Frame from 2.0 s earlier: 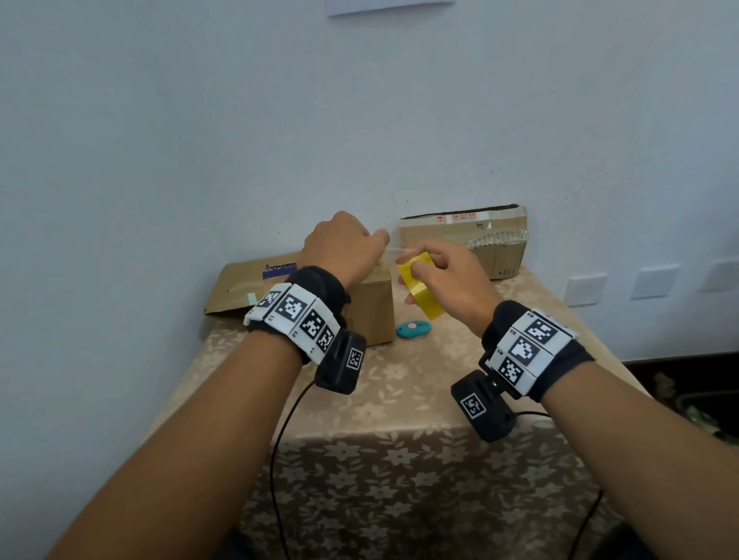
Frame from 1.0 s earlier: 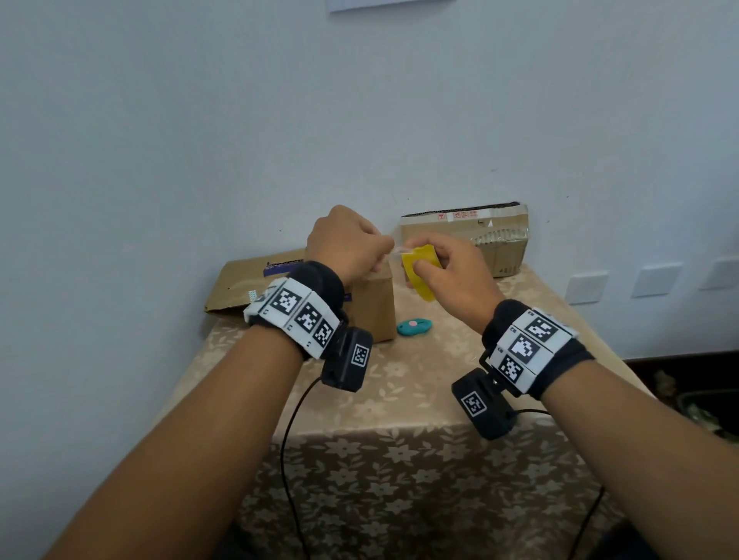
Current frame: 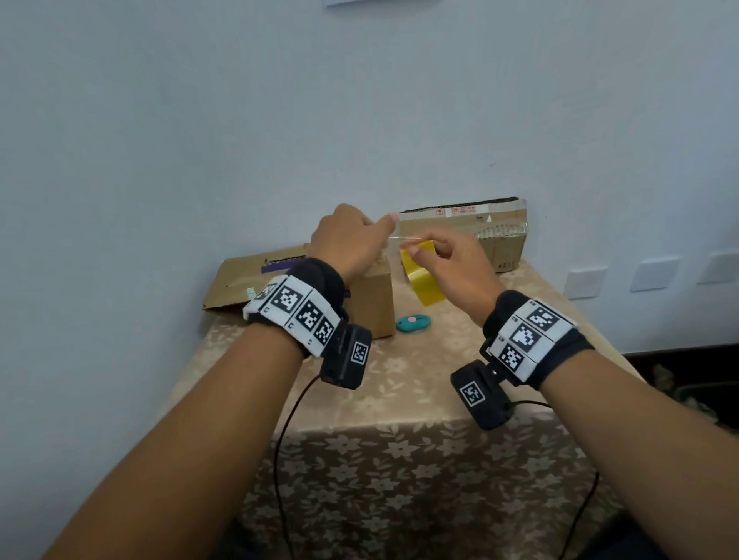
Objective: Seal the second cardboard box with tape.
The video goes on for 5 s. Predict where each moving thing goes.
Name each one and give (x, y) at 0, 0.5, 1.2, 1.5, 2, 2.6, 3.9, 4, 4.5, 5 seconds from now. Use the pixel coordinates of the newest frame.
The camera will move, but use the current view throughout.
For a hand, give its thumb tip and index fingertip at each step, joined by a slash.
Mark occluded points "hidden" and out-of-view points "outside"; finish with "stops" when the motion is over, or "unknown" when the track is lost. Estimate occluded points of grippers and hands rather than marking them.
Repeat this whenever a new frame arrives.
yellow tape roll: (421, 274) (421, 258) (422, 277) (425, 284) (425, 294) (458, 301) (483, 295) (480, 295) (475, 293) (467, 290)
small teal box cutter: (413, 322) (413, 322) (413, 322) (413, 322) (413, 322) (413, 322) (435, 323) (437, 323) (442, 277) (437, 272)
left hand: (394, 211)/(387, 250) (390, 237)/(391, 259) (394, 224)/(392, 232) (395, 209)/(395, 217) (392, 232)/(407, 223) (438, 227)/(458, 221) (429, 311)/(421, 308) (430, 321)/(425, 309) (438, 272)/(443, 276) (437, 256)/(438, 281)
right hand: (411, 248)/(401, 248) (417, 245)/(406, 243) (412, 256)/(403, 253) (410, 265)/(402, 265) (414, 275)/(410, 257) (451, 271)/(442, 271) (472, 252)/(470, 249) (471, 253)/(467, 250) (466, 252)/(461, 254) (470, 247)/(454, 258)

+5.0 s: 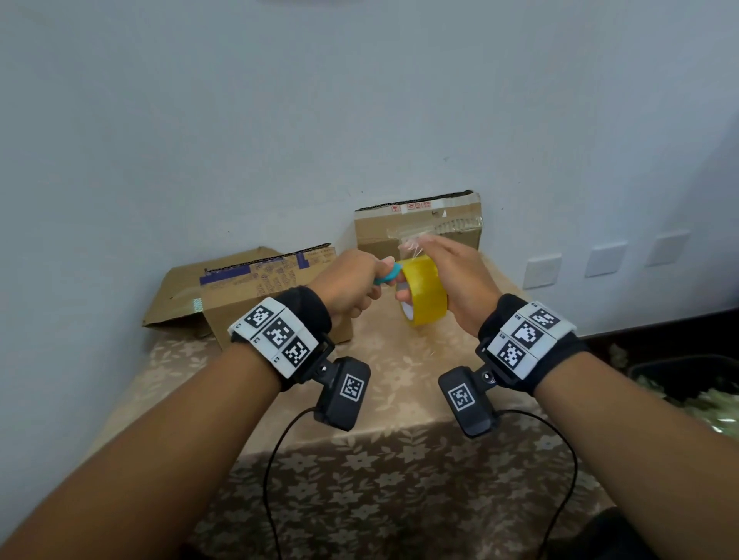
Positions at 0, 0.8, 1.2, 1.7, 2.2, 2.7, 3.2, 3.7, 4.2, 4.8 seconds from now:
yellow tape roll: (421, 290) (425, 294) (427, 299) (416, 298) (407, 303) (417, 314) (410, 310) (400, 313) (397, 304) (392, 297)
small teal box cutter: (388, 274) (383, 283) (376, 346) stops
left hand: (389, 257)/(391, 282) (386, 282)/(382, 287) (405, 256)/(386, 217) (392, 236)/(393, 242) (389, 237)/(391, 242) (393, 238)/(392, 244) (378, 231)/(379, 237) (367, 221)/(369, 228) (385, 253)/(373, 190) (381, 255)/(391, 190)
right hand: (422, 246)/(408, 257) (421, 250)/(412, 265) (409, 235)/(407, 264) (411, 276)/(392, 269) (403, 283)/(394, 269) (398, 280)/(393, 279) (396, 275)/(390, 274) (384, 282)/(384, 281) (389, 270)/(387, 268) (381, 285)/(384, 261)

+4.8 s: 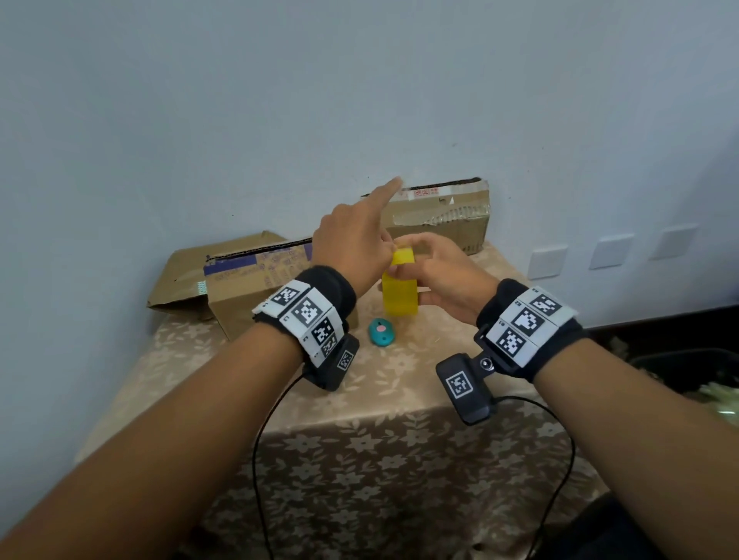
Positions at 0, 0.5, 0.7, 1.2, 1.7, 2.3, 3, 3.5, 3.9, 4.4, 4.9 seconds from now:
yellow tape roll: (400, 282) (404, 275) (405, 264) (408, 266) (408, 275) (396, 274) stops
strip of clear tape: hidden (373, 181) (367, 181) (344, 126) (371, 189) (319, 212) (219, 221) (198, 236) (211, 258) (209, 267) (217, 278)
left hand: (388, 240)/(400, 173) (388, 239)/(367, 185) (390, 238)/(363, 180) (377, 209)/(338, 133) (365, 193)/(360, 187) (314, 187)/(312, 204) (198, 204)/(187, 185) (169, 222)/(137, 204) (200, 260)/(167, 248) (202, 266)/(178, 261) (212, 282)/(207, 280)
right hand: (387, 270)/(391, 247) (393, 271)/(400, 237) (393, 276)/(402, 222) (390, 272)/(408, 218) (393, 248)/(427, 221) (342, 211)/(359, 180) (239, 209)/(268, 175) (245, 270)/(233, 243) (245, 238)/(236, 246) (213, 244)/(234, 242) (229, 260)/(229, 263)

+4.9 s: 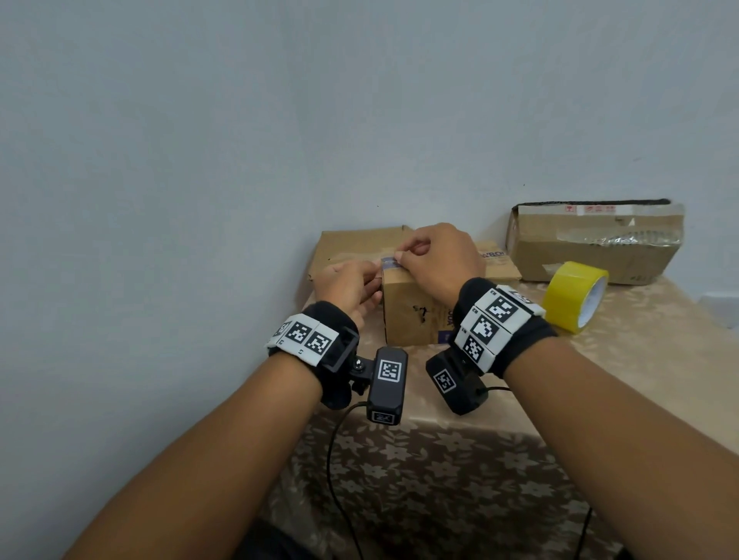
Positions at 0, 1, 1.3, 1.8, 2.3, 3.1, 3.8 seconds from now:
yellow tape roll: (576, 297) (576, 297) (576, 297) (576, 297) (589, 294) (596, 274) (597, 282)
left hand: (379, 267)/(374, 265) (372, 250)/(378, 262) (375, 211)/(375, 208) (520, 220)/(524, 210) (556, 258)/(555, 249) (567, 256)/(564, 260) (583, 248)/(584, 249)
right hand: (399, 249)/(398, 252) (407, 251)/(395, 256) (452, 215)/(431, 201) (615, 225)/(596, 200) (604, 267)/(599, 262) (565, 292)/(599, 220) (568, 292)/(574, 244)

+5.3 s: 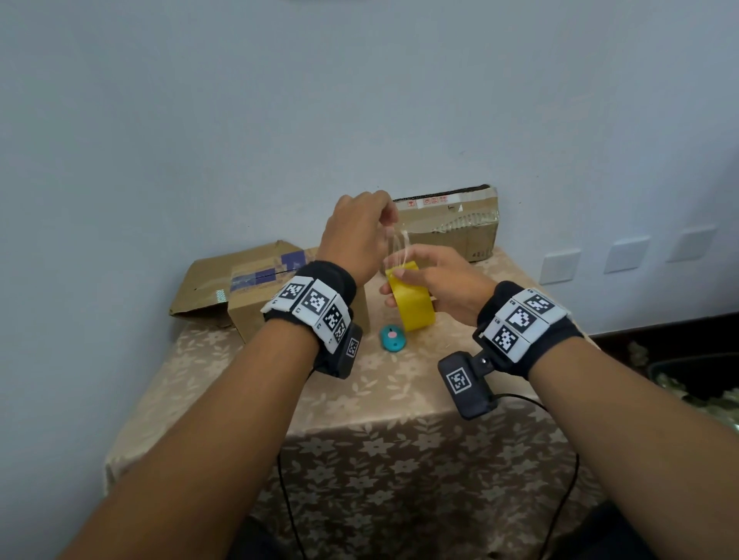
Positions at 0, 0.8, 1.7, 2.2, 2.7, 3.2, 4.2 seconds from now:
yellow tape roll: (410, 297) (437, 286) (439, 267) (434, 265) (425, 265) stops
small teal box cutter: (393, 338) (393, 338) (404, 247) (396, 229) (393, 233) stops
left hand: (383, 226)/(393, 223) (396, 295)/(401, 297) (406, 239)/(407, 244) (403, 216)/(396, 234) (386, 224)/(389, 235) (389, 225)/(390, 240) (385, 224)/(385, 241)
right hand: (393, 271)/(386, 269) (426, 260)/(420, 244) (425, 253)/(429, 221) (417, 256)/(420, 223) (409, 260)/(410, 227) stops

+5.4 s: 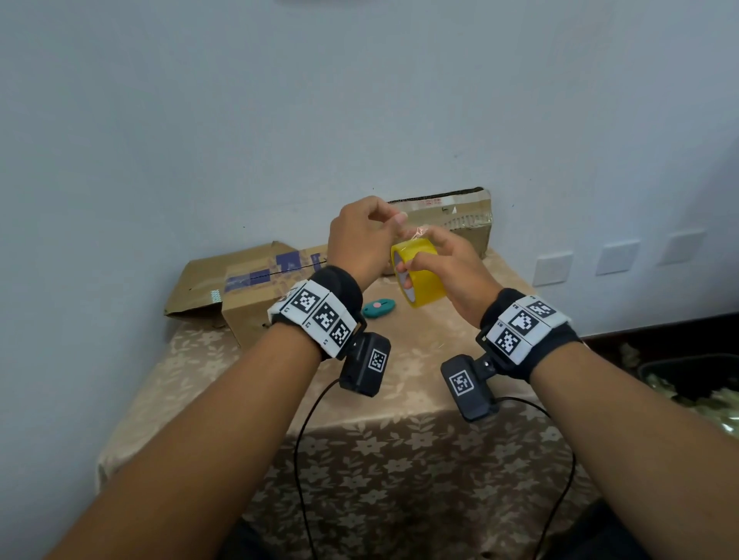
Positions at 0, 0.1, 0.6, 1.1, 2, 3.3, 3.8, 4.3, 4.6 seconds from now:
yellow tape roll: (418, 272) (418, 277) (421, 283) (416, 282) (424, 276) (426, 254) (431, 279) (425, 285) (425, 285)
strip of clear tape: hidden hidden hidden (394, 234) hidden hidden (370, 204) (352, 220) (348, 241)
left hand: (400, 212)/(400, 220) (403, 212)/(403, 220) (404, 224)/(405, 229) (387, 215)/(391, 220) (404, 222)/(363, 171) (409, 242)/(366, 188) (362, 202)/(357, 201) (341, 219)/(342, 233) (335, 222)/(343, 234)
right hand: (409, 268)/(401, 243) (408, 269)/(402, 243) (402, 256)/(403, 254) (397, 255)/(398, 257) (399, 255)/(404, 248) (392, 255)/(425, 203) (403, 263)/(440, 236) (397, 240)/(416, 218) (354, 229)/(366, 216)

